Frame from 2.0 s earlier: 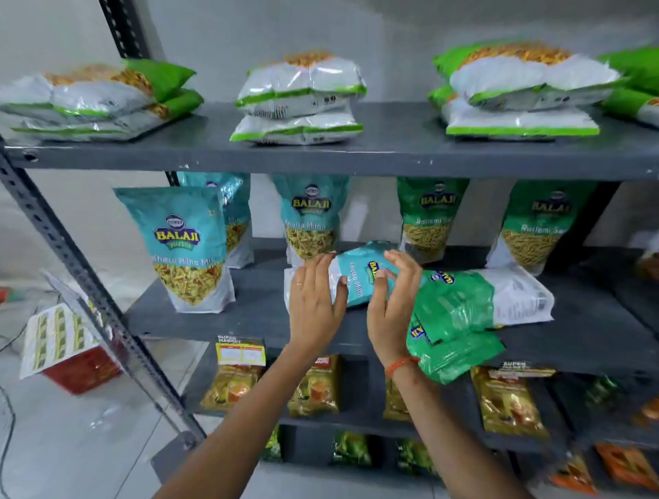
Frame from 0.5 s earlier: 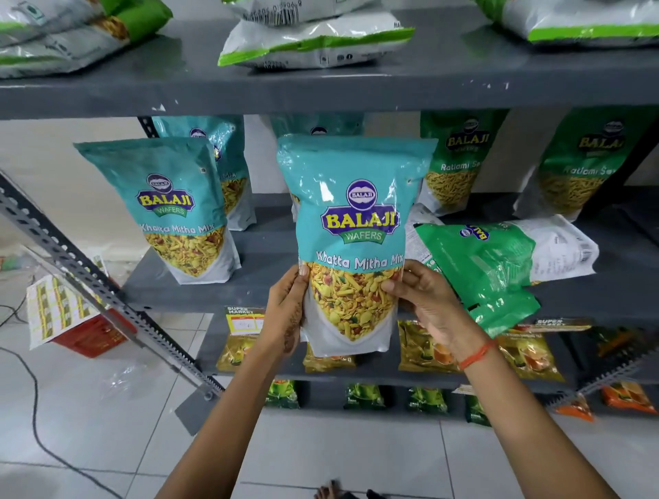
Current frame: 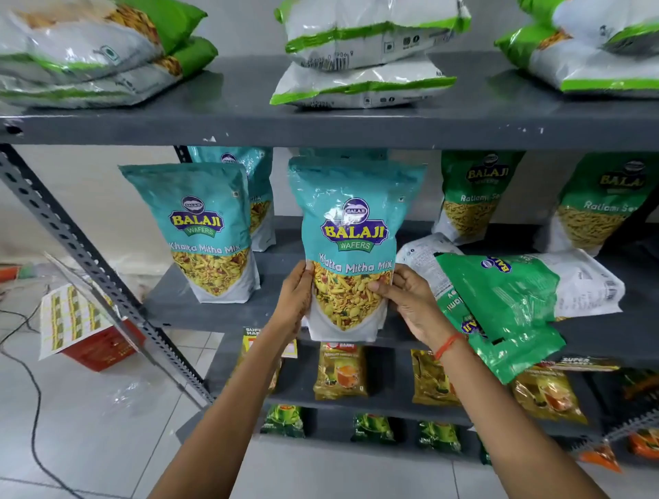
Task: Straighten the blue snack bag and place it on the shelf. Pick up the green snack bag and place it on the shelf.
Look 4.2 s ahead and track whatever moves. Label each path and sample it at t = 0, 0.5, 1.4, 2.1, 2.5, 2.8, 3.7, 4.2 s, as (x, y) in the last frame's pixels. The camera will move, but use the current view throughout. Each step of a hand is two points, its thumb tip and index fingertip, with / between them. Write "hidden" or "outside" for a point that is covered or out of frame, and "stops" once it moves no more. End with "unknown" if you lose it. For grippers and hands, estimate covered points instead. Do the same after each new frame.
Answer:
teal Balaji snack bag: (352, 247) (335, 239) (329, 242) stops
green Balaji Ratlami Sev bag: (527, 291) (527, 291) (527, 291) (526, 285) (535, 279) (623, 239) outside outside
left hand: (313, 264)/(327, 264) (302, 251)/(313, 249) (409, 274)/(375, 239) (488, 288)/(463, 265) (483, 272)/(459, 256) (574, 275)/(539, 251) outside/(641, 314) outside/(624, 266)
right hand: (370, 289)/(376, 270) (348, 269)/(356, 249) (435, 244)/(441, 234) (558, 327)/(558, 281) (585, 304)/(585, 267) (643, 268)/(639, 255) outside outside

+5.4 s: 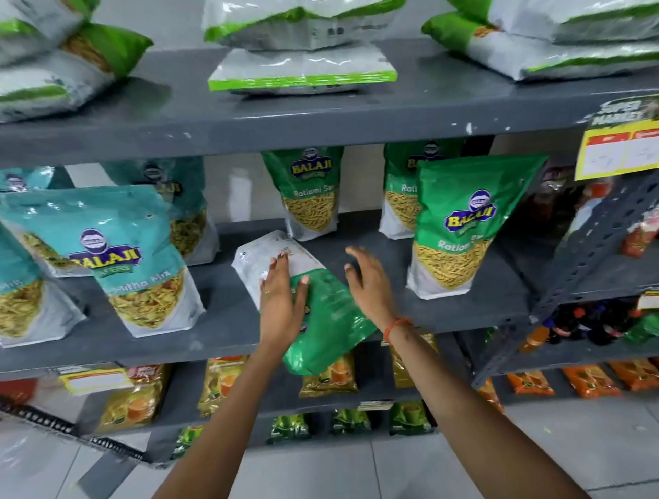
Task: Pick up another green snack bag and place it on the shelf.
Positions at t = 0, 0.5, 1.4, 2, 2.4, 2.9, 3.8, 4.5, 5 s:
green Balaji Ratlami Sev bag: (463, 226) (463, 226) (463, 226) (463, 226) (463, 226) (463, 226) (463, 226) (463, 227) (456, 240)
green Balaji Ratlami Sev bag: (306, 298) (297, 300) (293, 241) (305, 239) (317, 236) (321, 237) (316, 242) stops
left hand: (303, 278)/(283, 254) (254, 305)/(261, 278) (250, 242)/(256, 254) (267, 250)/(273, 261) (284, 263)/(290, 265) (305, 304)/(296, 284) (388, 289)/(379, 288) (437, 288)/(419, 268) (389, 273)/(386, 256)
right hand: (350, 265)/(347, 251) (336, 279)/(329, 275) (328, 279)/(328, 257) (337, 286)/(339, 264) (344, 282)/(346, 258) (340, 301)/(345, 273) (413, 253)/(408, 254) (454, 278)/(479, 266) (426, 255)/(462, 239)

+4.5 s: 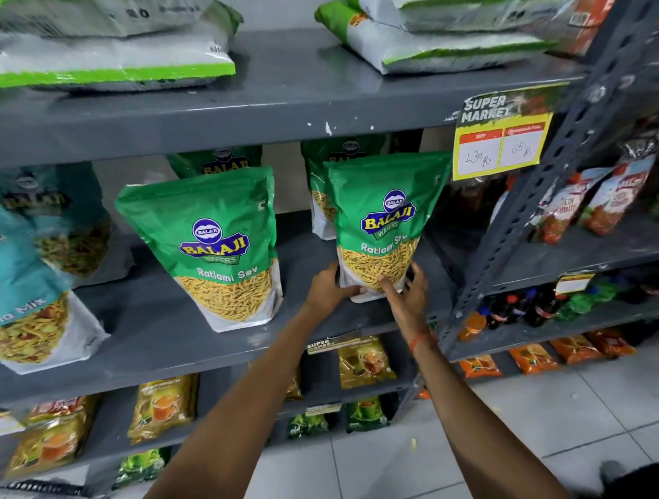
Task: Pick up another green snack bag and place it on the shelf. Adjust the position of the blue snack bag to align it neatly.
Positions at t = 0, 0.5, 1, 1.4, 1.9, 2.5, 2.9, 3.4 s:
teal Balaji snack bag: (29, 303) (29, 303) (29, 303) (34, 281) (41, 278) outside stops
green Balaji Ratlami Sev bag: (384, 226) (375, 240) (375, 240) (375, 240) (375, 240) hidden hidden hidden
left hand: (361, 290)/(345, 270) (293, 283)/(291, 265) outside (24, 361)/(7, 332) (30, 356)/(13, 331) outside outside outside
right hand: (377, 279)/(404, 264) (325, 264)/(363, 244) (42, 300)/(74, 275) (26, 345)/(65, 312) (39, 342)/(75, 312) outside outside outside

